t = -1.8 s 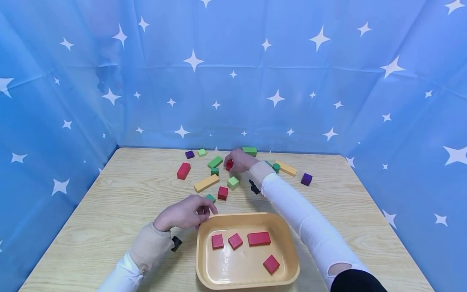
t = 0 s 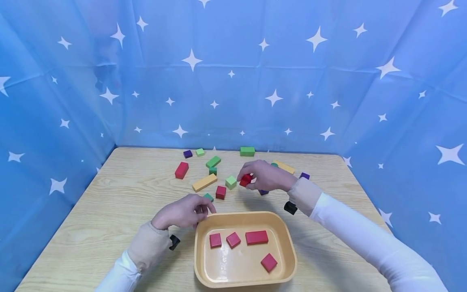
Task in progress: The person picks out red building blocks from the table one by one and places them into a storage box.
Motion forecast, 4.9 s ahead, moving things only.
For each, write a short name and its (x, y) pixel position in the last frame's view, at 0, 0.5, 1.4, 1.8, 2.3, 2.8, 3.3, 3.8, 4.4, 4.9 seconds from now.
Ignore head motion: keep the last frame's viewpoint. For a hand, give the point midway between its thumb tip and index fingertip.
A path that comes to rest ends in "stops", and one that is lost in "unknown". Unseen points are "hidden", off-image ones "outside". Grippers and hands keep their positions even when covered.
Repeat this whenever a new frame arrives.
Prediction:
small red cube block: (246, 180) (250, 193) (243, 236) (244, 256) (248, 262) (247, 259) stops
right hand: (248, 186) (252, 200) (246, 244) (249, 264) (256, 270) (247, 266) (242, 218) (235, 190) (222, 185) (219, 193)

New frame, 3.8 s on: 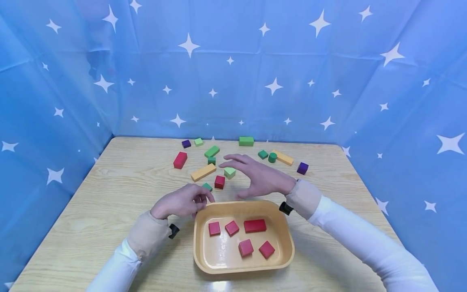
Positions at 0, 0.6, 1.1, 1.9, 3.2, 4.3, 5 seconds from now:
small red cube block: (220, 182) (220, 182) (220, 182) (220, 181) (232, 196) (231, 253) (231, 252)
right hand: (234, 181) (221, 176) (218, 184) (224, 185) (235, 203) (236, 258) (235, 241)

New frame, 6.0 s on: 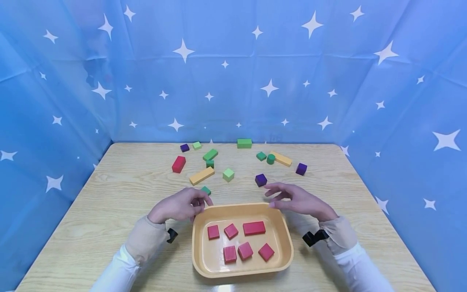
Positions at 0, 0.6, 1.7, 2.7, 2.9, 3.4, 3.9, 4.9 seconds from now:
long red rectangular block: (179, 164) (179, 164) (179, 164) (179, 164) (183, 162) (186, 163) (190, 159) (210, 208)
left hand: (213, 209) (212, 209) (204, 163) (192, 161) (187, 163) (191, 165) (195, 160) (216, 213)
right hand: (273, 197) (277, 208) stops

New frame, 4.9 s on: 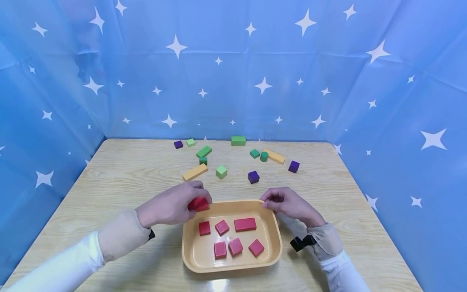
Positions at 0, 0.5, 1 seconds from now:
long red rectangular block: (198, 204) (206, 234) (206, 248)
left hand: (207, 210) (211, 239) (206, 254)

